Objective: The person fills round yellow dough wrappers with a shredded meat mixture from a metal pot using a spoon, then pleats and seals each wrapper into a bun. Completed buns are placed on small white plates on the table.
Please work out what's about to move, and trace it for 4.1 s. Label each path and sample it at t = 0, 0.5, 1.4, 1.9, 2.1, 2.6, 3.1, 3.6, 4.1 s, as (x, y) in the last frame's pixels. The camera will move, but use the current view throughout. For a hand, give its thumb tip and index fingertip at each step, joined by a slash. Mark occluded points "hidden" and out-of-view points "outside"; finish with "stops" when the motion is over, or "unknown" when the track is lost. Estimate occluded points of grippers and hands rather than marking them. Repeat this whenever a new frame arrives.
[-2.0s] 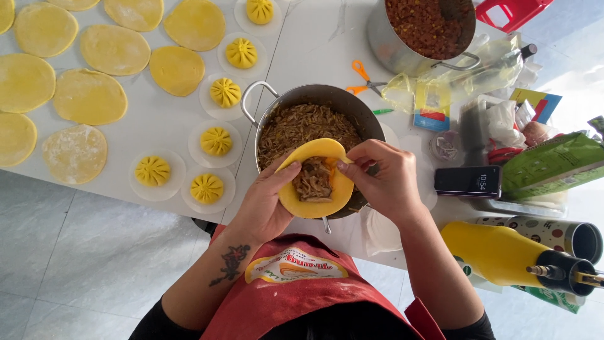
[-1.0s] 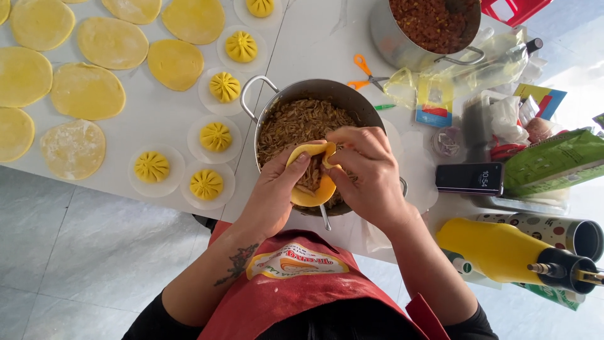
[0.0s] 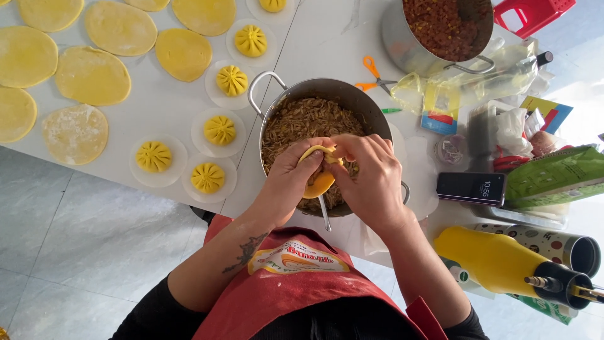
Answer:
yellow filled dough bun: (319, 171) (315, 152) (311, 144) (307, 123) (303, 128) (309, 139) (305, 128) (312, 151) (310, 169)
left hand: (315, 152)/(327, 141) (304, 141)/(317, 126) (302, 140)/(316, 122) (302, 119)/(302, 95) (293, 124)/(300, 97) (299, 138)/(316, 113) (300, 117)/(303, 102) (303, 127)/(321, 113) (301, 122)/(334, 145)
right hand: (331, 161)/(334, 155) (318, 154)/(326, 153) (313, 152)/(316, 150) (310, 129)/(319, 128) (305, 138)/(311, 135) (309, 141)/(310, 139) (312, 140)/(316, 138) (323, 156)/(320, 147) (322, 174)/(318, 165)

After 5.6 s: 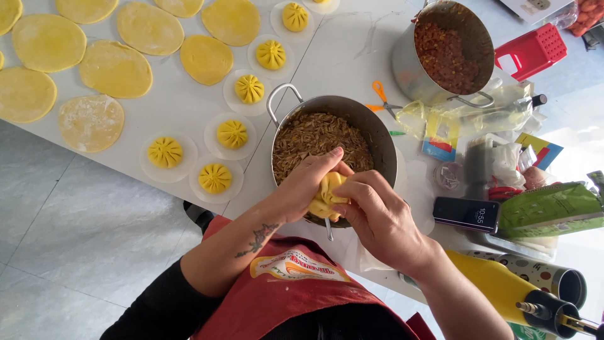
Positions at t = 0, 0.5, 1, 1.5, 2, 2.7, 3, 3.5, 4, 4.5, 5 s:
yellow filled dough bun: (329, 195) (330, 205) (336, 202) (340, 195) (346, 184) (350, 200) (348, 207) (349, 215) (350, 211) (348, 206) (354, 205)
left hand: (341, 152)/(356, 187) (342, 156)/(361, 190) (341, 150)/(368, 187) (345, 153)/(369, 184) (343, 153)/(368, 166) (350, 160)/(375, 180) (355, 159)/(371, 193) (355, 161)/(370, 206) (362, 165)/(377, 204) (363, 170)/(378, 198) (362, 172)/(380, 194)
right hand: (337, 201)/(334, 187) (344, 208)/(336, 187) (348, 203)/(345, 197) (353, 201)/(350, 196) (358, 197)/(360, 193) (362, 210)/(364, 209) (358, 217)/(365, 208) (356, 229)/(357, 218) (362, 225)/(361, 219) (358, 221)/(360, 217) (359, 216)/(364, 212)

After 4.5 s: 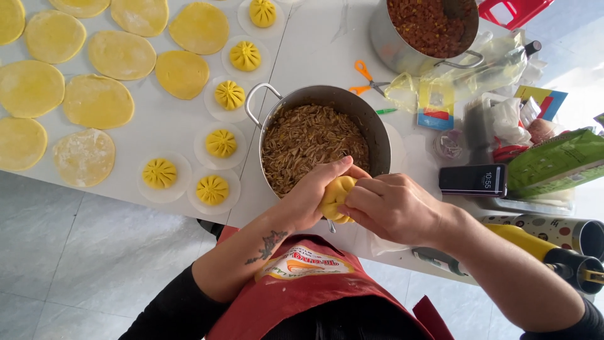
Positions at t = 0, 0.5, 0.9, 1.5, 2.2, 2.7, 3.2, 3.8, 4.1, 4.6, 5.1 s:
yellow filled dough bun: (338, 198) (344, 196) (356, 200) (330, 175) (247, 170) (84, 136) (135, 138) (167, 123) (169, 125) stops
round yellow dough wrapper: (181, 74) (181, 74) (181, 74) (181, 74) (181, 74) (181, 74) (181, 74) (181, 74) (181, 74) (128, 41) (89, 88)
round white paper liner: hidden hidden hidden hidden hidden (235, 83) (141, 126) (170, 121) (174, 129) stops
left hand: (349, 160)/(369, 185) (348, 161)/(371, 180) (357, 163)/(383, 182) (335, 140)/(355, 155) (231, 138)/(256, 141) (47, 107)/(73, 104) (120, 109)/(147, 114) (145, 106)/(149, 103) (163, 118)/(147, 102) (86, 68)/(123, 80) (74, 71)/(100, 68)
right hand: (348, 213)/(351, 208) (348, 207)/(353, 203) (367, 208)/(371, 204) (429, 140)/(429, 140) (393, 144)/(389, 144) (229, 100)/(223, 97) (107, 142)/(95, 99) (143, 129)/(160, 85) (188, 99)/(203, 96) (125, 45)/(134, 43) (85, 41)/(86, 43)

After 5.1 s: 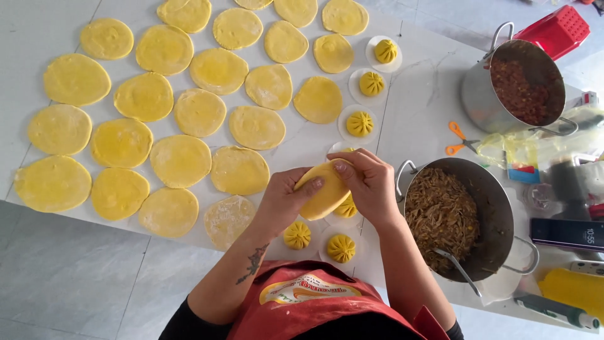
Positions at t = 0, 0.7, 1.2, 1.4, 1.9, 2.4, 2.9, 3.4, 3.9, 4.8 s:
round yellow dough wrapper: (324, 190) (331, 211) (356, 219) (387, 251) (497, 272) (564, 295) (543, 269) (541, 263) (462, 269) (468, 298)
metal spoon: (459, 266) (459, 266) (459, 266) (459, 266) (459, 266) (459, 266) (459, 266) (459, 266) (459, 266) (457, 252)
left hand: (319, 179)/(324, 170) (328, 212)/(329, 212) (356, 233)/(356, 230) (395, 248)/(394, 242) (518, 283)/(503, 290) (597, 295)/(579, 300) (598, 274)/(592, 283) (528, 249)/(538, 254) (466, 244)/(493, 237) (465, 261)/(488, 251)
right hand: (338, 159)/(331, 157) (351, 179)/(345, 188) (388, 205)/(378, 208) (409, 218)/(405, 226) (527, 261)/(510, 262) (599, 267)/(576, 275) (564, 253)/(548, 258) (588, 236)/(572, 242) (529, 274)/(522, 263) (502, 258)/(494, 263)

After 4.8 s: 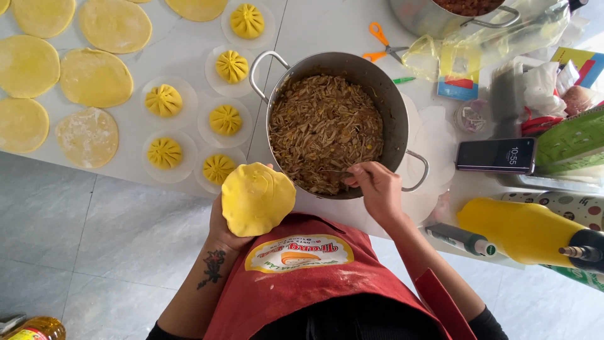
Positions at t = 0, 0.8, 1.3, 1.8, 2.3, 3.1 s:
round yellow dough wrapper: (257, 198) (258, 199) (254, 197) (235, 182) (313, 132) (307, 144)
metal spoon: (338, 172) (353, 184) (337, 173) (356, 157) (340, 133) (354, 128)
left hand: (242, 150)/(284, 142) (245, 144)/(286, 138) (243, 145)/(281, 139) (234, 138)/(272, 135) (289, 92)/(324, 92) (278, 106)/(315, 103)
right hand: (356, 169)/(349, 175) (365, 177)/(361, 184) (344, 170)/(338, 170) (396, 144)/(384, 152) (377, 176)/(365, 177) (417, 188)/(401, 176)

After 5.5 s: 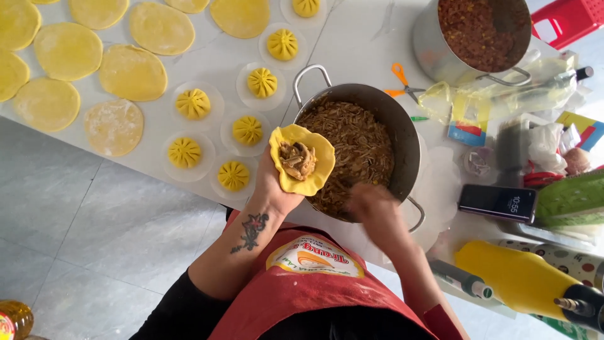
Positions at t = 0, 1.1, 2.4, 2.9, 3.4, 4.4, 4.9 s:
round yellow dough wrapper: (301, 160) (336, 183) (340, 192) (339, 169) (339, 174) (340, 156) (339, 169)
left hand: (293, 125)/(323, 129) (301, 145)/(342, 154) (338, 166)/(353, 160) (328, 155)/(342, 138) (328, 155)/(343, 147) (343, 157)/(339, 133) (338, 171)/(347, 145)
right hand: (366, 205)/(370, 196) (364, 168)/(368, 162) (356, 177)/(359, 167) (360, 170)/(368, 164) (359, 167)/(366, 163) (357, 157)/(365, 156) (355, 167)/(356, 167)

